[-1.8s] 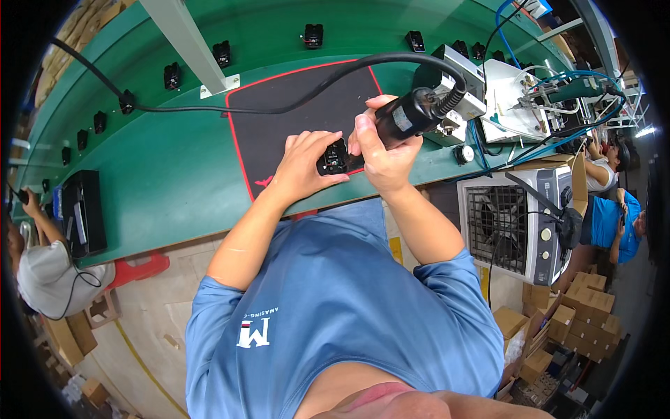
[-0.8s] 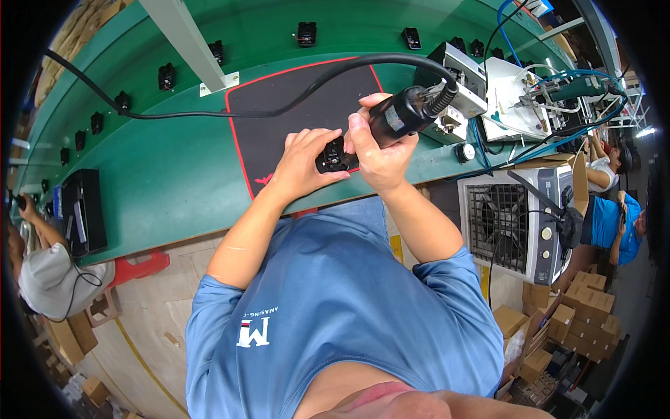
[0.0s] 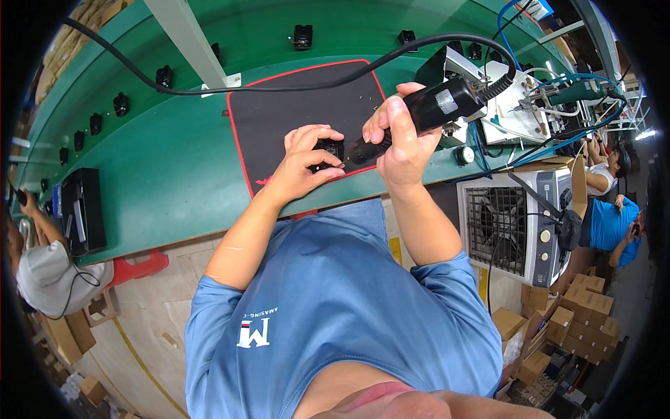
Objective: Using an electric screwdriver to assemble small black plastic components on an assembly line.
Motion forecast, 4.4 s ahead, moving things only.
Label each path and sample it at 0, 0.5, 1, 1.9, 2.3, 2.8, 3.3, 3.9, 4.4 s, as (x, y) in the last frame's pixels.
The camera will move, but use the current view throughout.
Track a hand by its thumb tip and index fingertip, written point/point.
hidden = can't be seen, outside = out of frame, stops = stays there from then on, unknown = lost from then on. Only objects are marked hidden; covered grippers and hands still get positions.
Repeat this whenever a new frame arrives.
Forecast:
black electric screwdriver: (427, 110) (420, 112) (422, 115) (404, 123) (397, 125) (393, 125) stops
left hand: (338, 177)/(338, 165) (338, 176)/(338, 166) (338, 173)/(338, 164) (341, 182)/(341, 135) stops
right hand: (394, 101)/(399, 86) (385, 105)/(392, 87) (383, 109)/(392, 90) (362, 121)/(376, 100) (352, 127)/(367, 106) (350, 127)/(363, 107) (348, 128)/(361, 108) (345, 127)/(358, 108) (342, 131)/(355, 113)

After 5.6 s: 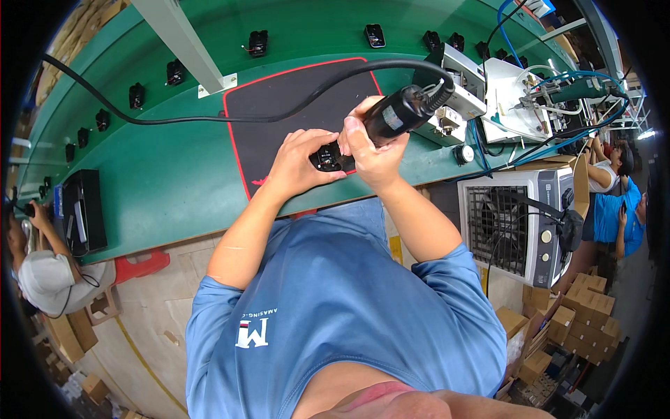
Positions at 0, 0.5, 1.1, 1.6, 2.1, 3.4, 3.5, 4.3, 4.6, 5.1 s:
black electric screwdriver: (392, 117) (396, 142) (399, 136) (404, 154) (400, 124) (527, 112) (523, 110) (487, 108) (392, 114) (382, 119)
right hand: (347, 121)/(358, 106) (349, 147)/(366, 122) (351, 138)/(365, 120) (359, 145)/(373, 125) (352, 125)/(369, 98) (517, 92)/(523, 85) (511, 92)/(518, 87) (459, 96)/(466, 81) (346, 116)/(360, 91) (335, 123)/(349, 101)

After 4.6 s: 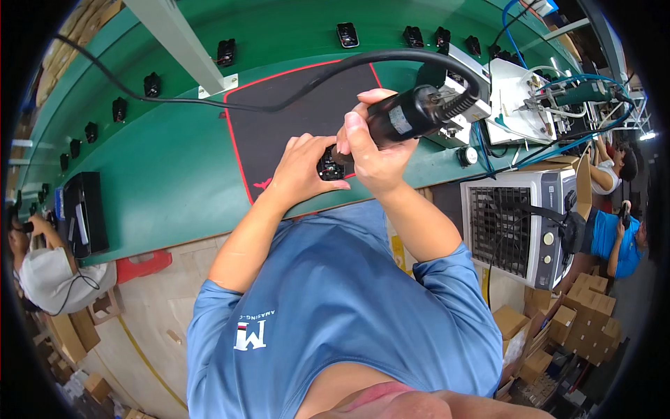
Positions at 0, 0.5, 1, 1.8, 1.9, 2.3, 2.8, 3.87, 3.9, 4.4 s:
black electric screwdriver: (396, 118) (385, 123) (378, 133) (448, 136) (435, 135) (447, 160) (532, 125) (477, 136) (471, 140) (412, 136)
small black plastic component: (331, 166) (328, 166) (328, 167) (165, 106) (162, 82) (164, 80) stops
small black plastic component: (226, 52) (226, 52) (226, 52) (226, 52) (226, 52) (226, 52) (157, 111) (339, 161) stops
left hand: (344, 190)/(339, 142) (344, 188)/(339, 144) (344, 184)/(336, 150) (198, 113)/(183, 85) (187, 90)/(176, 65) (209, 74)/(208, 42) (166, 124)/(146, 99) (347, 186)/(344, 139) stops
right hand: (349, 119)/(363, 94) (337, 127)/(352, 105) (329, 138)/(343, 119) (418, 131)/(425, 111) (404, 133)/(410, 116) (425, 155)/(428, 143) (518, 105)/(527, 97) (441, 118)/(456, 97) (431, 129)/(448, 103) (366, 134)/(383, 111)

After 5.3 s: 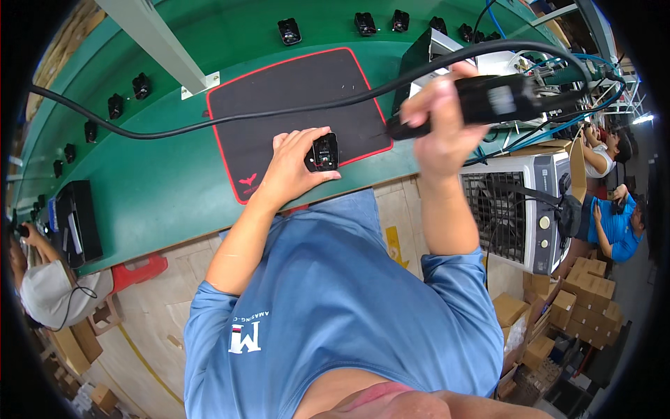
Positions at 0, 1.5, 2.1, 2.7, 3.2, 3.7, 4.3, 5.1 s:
black electric screwdriver: (476, 102) (391, 123) (373, 128) (489, 129) (447, 152) (451, 158) (504, 93) (508, 91)
small black plastic component: (322, 152) (324, 158) (322, 160) (305, 111) (239, 73) (193, 52) stops
small black plastic component: (289, 31) (289, 31) (289, 31) (289, 31) (289, 31) (277, 31) (333, 132) (314, 143)
left hand: (336, 179)/(328, 131) (334, 183)/(330, 135) (336, 182)/(330, 139) (311, 132)/(313, 84) (197, 57)/(200, 32) (252, 54)/(243, 24) (320, 160)/(320, 115) (324, 172)/(319, 125)
right hand: (438, 88)/(448, 67) (340, 122)/(357, 98) (324, 133)/(340, 113) (460, 118)/(466, 95) (419, 150)/(427, 142) (428, 152)/(435, 146) (486, 71)/(495, 64) (485, 78)/(492, 70)

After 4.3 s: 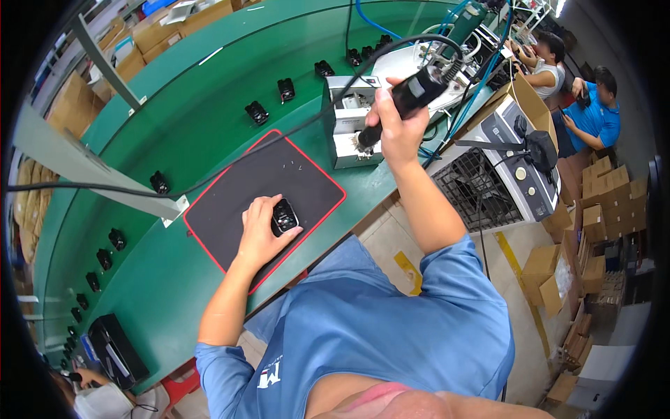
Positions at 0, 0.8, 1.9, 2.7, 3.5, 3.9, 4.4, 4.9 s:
black electric screwdriver: (406, 100) (411, 94) hidden (402, 116) (406, 100) (316, 171) (297, 190) (295, 190)
small black plastic component: (283, 218) (277, 230) (273, 233) (273, 231) (272, 231) (270, 231) stops
left hand: (297, 233)/(278, 197) (303, 242)/(281, 207) (307, 242)/(287, 205) stops

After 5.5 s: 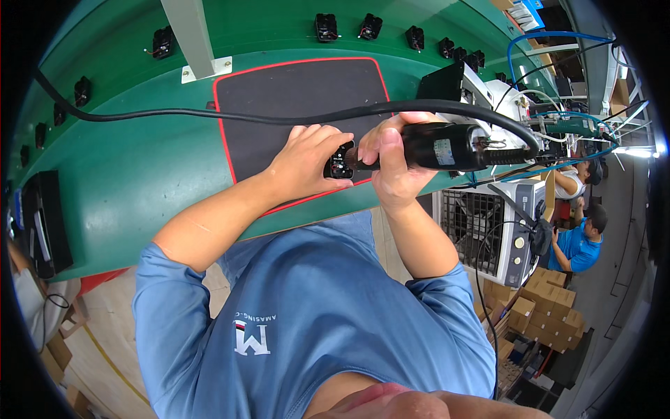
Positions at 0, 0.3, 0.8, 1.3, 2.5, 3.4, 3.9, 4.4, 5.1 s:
black electric screwdriver: (429, 147) (423, 155) (522, 161) (482, 192) (517, 138) (462, 172) (446, 170) (441, 165) (528, 140)
small black plastic component: (339, 162) (338, 160) (340, 161) hidden (221, 21) stops
small black plastic component: (326, 27) (326, 27) (326, 27) (326, 27) (368, 167) (350, 168) (346, 170) (351, 168) (360, 168)
left hand: (344, 186)/(353, 138) (344, 181)/(352, 138) (338, 181)/(349, 132) (243, 32)/(244, 9) (339, 189)/(347, 141) (344, 195)/(354, 143) (346, 195)/(353, 144) (347, 193)/(354, 145) (339, 194)/(353, 146)
right hand: (386, 131)/(407, 111) (373, 141)/(392, 123) (497, 145)/(507, 117) (466, 181)/(474, 171) (507, 119)/(513, 116) (431, 158)/(451, 137) (410, 155)/(429, 136) (405, 154)/(420, 137) (515, 120)/(521, 117)

